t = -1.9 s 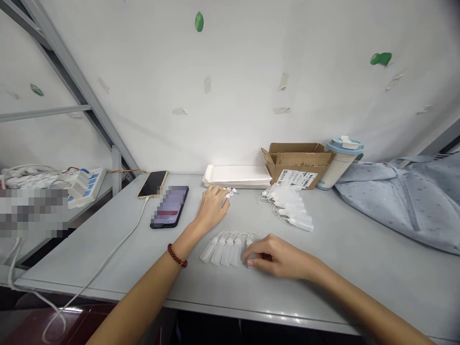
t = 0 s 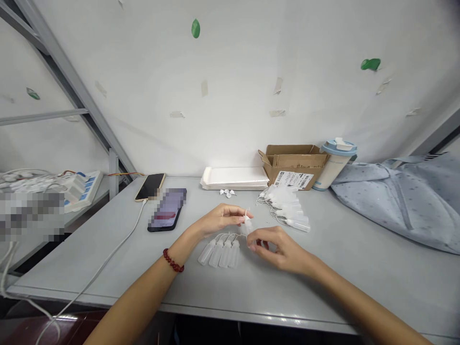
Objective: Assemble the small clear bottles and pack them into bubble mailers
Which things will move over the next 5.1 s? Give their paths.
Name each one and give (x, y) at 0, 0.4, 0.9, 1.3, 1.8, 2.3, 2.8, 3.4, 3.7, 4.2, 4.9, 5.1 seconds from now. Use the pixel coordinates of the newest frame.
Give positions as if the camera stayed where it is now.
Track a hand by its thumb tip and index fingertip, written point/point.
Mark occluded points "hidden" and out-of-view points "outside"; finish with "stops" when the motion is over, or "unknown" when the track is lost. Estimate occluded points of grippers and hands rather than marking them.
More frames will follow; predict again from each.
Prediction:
small clear plastic bottle: (248, 229) (250, 223) (253, 220) (255, 220) (255, 220) (256, 219) stops
left hand: (246, 219)/(254, 218) (244, 215)/(250, 215) (248, 216)/(251, 217) (248, 211)/(248, 220) (250, 213)/(251, 219) (252, 221)/(253, 220) (249, 211)/(249, 225) (250, 210)/(251, 226) (251, 214)/(249, 227) (251, 213)/(251, 223) (251, 219)/(252, 219) (252, 218)/(252, 222)
right hand: (254, 247)/(250, 252) (255, 234)/(260, 237) (258, 222)/(260, 226) (260, 218)/(262, 222) (261, 214)/(263, 221) (261, 212)/(264, 219) (261, 216)/(259, 215) (262, 216)/(257, 213) (261, 216)/(256, 217) (263, 211)/(260, 220) (263, 213)/(259, 219) (264, 211)/(262, 223)

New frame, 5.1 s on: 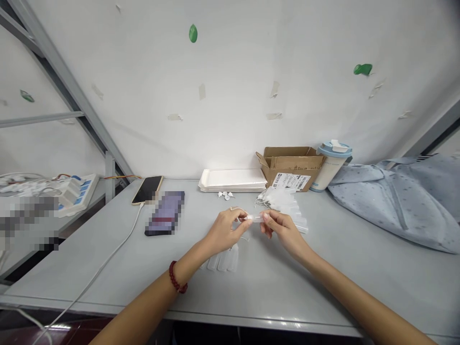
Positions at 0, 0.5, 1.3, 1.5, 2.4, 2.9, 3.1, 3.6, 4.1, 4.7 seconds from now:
small clear plastic bottle: (257, 218) (256, 220) (259, 213) (275, 204) (288, 206) (281, 213) hidden hidden hidden hidden
small clear plastic bottle: (233, 260) (233, 260) (233, 260) (233, 260) (233, 260) (233, 260) (233, 260) (241, 252) (247, 251) (251, 243)
small white bottle cap: (249, 218) (248, 219) (251, 210) (269, 201) hidden hidden hidden hidden hidden hidden
left hand: (250, 220)/(250, 225) (249, 216)/(248, 228) (241, 211)/(242, 220) (229, 207)/(232, 210) (223, 207)/(229, 203) (225, 207)/(227, 205) (226, 206)/(228, 205) (227, 208)/(228, 201) (230, 208)/(230, 205) (234, 210)/(235, 208)
right hand: (262, 213)/(261, 225) (259, 217)/(263, 231) (263, 210)/(270, 229) (275, 202)/(279, 214) (288, 208)/(286, 204) (272, 213)/(268, 208) (245, 260)/(235, 248) (240, 264)/(232, 256) (243, 257)/(241, 252) (247, 250)/(249, 255)

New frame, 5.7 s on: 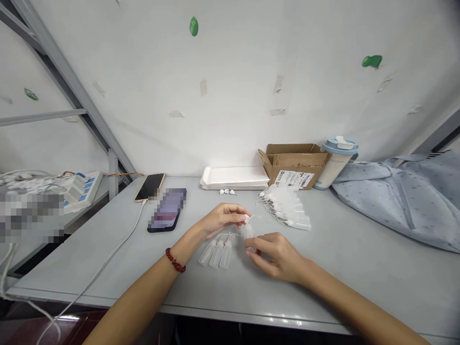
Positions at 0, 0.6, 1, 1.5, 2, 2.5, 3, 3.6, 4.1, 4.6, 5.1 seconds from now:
small clear plastic bottle: (247, 233) (249, 230) (251, 224) (254, 220) (256, 219) (256, 219) (258, 219) (256, 220) (256, 219) (259, 222) (280, 201)
small white bottle cap: (246, 218) (245, 218) (246, 215) (247, 215) (248, 214) (248, 216) (248, 218) (249, 218) (249, 218) (251, 221) (272, 197)
left hand: (248, 218)/(252, 218) (246, 219)/(252, 219) (245, 216)/(248, 216) (249, 215)/(250, 218) (250, 211)/(250, 219) (251, 215)/(247, 227) (253, 215)/(247, 229) (254, 222)/(250, 224) (252, 214)/(248, 230) (253, 222)/(248, 234) (233, 206)/(237, 208)
right hand: (251, 252)/(245, 251) (255, 250)/(249, 253) (257, 229)/(260, 234) (261, 216)/(261, 219) (264, 211)/(263, 217) (264, 212)/(259, 217) (265, 208)/(257, 219) (261, 217)/(260, 226) (261, 217)/(257, 221) (262, 216)/(267, 230) (280, 199)/(277, 200)

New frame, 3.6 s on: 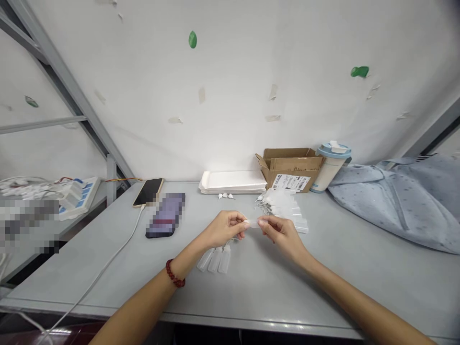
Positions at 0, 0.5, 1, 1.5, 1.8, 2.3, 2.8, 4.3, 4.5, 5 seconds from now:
small clear plastic bottle: (254, 223) (254, 223) (257, 226) (277, 204) (286, 204) (288, 205) (287, 206) hidden hidden hidden
small clear plastic bottle: (224, 261) (224, 261) (224, 261) (224, 261) (224, 261) (224, 261) (224, 261) (243, 232) stops
small white bottle cap: (247, 222) (247, 222) (249, 225) (270, 201) hidden hidden hidden hidden hidden hidden
small white bottle cap: hidden hidden hidden hidden hidden (223, 197) (221, 202) (235, 215) (240, 220) (240, 222)
left hand: (252, 225)/(249, 228) (250, 218)/(247, 234) (251, 226)/(246, 238) (231, 211)/(236, 212) (221, 205)/(226, 197) (224, 207)/(227, 199) (220, 207)/(224, 208) (239, 217)/(240, 214) (240, 221)/(244, 217) (241, 225)/(245, 222)
right hand: (259, 221)/(259, 230) (259, 221)/(255, 224) (260, 219)/(266, 233) (278, 203)/(275, 204) (283, 202)/(282, 200) (286, 205)/(284, 200) (245, 252)/(236, 242) (247, 246)/(242, 246) (246, 247)/(241, 246) (251, 248)/(244, 247)

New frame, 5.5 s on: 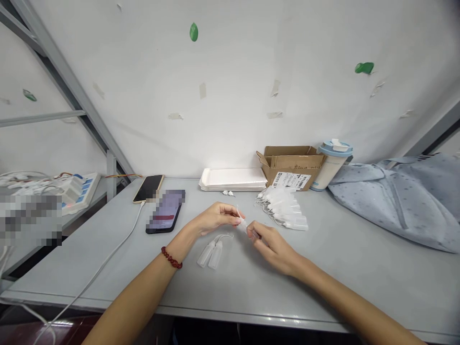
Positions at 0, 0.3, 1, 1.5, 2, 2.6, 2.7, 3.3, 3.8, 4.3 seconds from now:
small clear plastic bottle: (246, 227) (250, 223) (253, 222) stops
left hand: (243, 222)/(245, 221) (243, 225)/(244, 219) (248, 222)/(249, 223) (247, 213)/(242, 229) (248, 217)/(246, 223) (249, 216)/(244, 222) (249, 216)/(245, 220) (248, 214)/(243, 227) (249, 218)/(247, 222) (249, 213)/(244, 229)
right hand: (257, 240)/(251, 241) (259, 224)/(257, 225) (259, 217)/(259, 220) (259, 218)/(259, 220) (260, 216)/(260, 218) (258, 217)/(256, 225) (259, 215)/(256, 224) (259, 218)/(255, 221) (259, 212)/(261, 228) (257, 220)/(253, 218)

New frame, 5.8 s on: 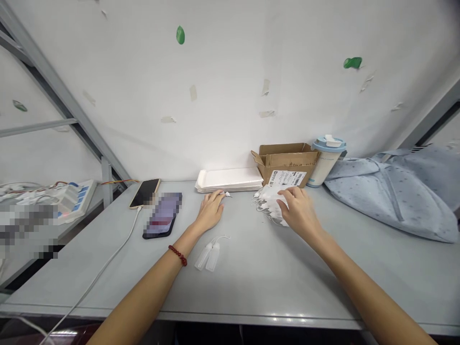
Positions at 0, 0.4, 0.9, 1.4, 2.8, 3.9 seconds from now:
small clear plastic bottle: (280, 201) (276, 204) (264, 217) (264, 217) (264, 217) hidden
small clear plastic bottle: (213, 258) (213, 258) (213, 258) (213, 257) (243, 225) (249, 221)
small white bottle cap: hidden hidden hidden (221, 195) (233, 213) (240, 216)
left hand: (222, 204)/(227, 195) (221, 204)/(227, 195) (220, 205)/(227, 195) (219, 203)/(226, 194) (237, 208)/(238, 216) (241, 211)/(241, 223)
right hand: (280, 199)/(277, 194) (277, 201)/(275, 195) (277, 205)/(267, 197) (224, 281)/(209, 266) (245, 236)/(238, 234) (254, 218)/(253, 219)

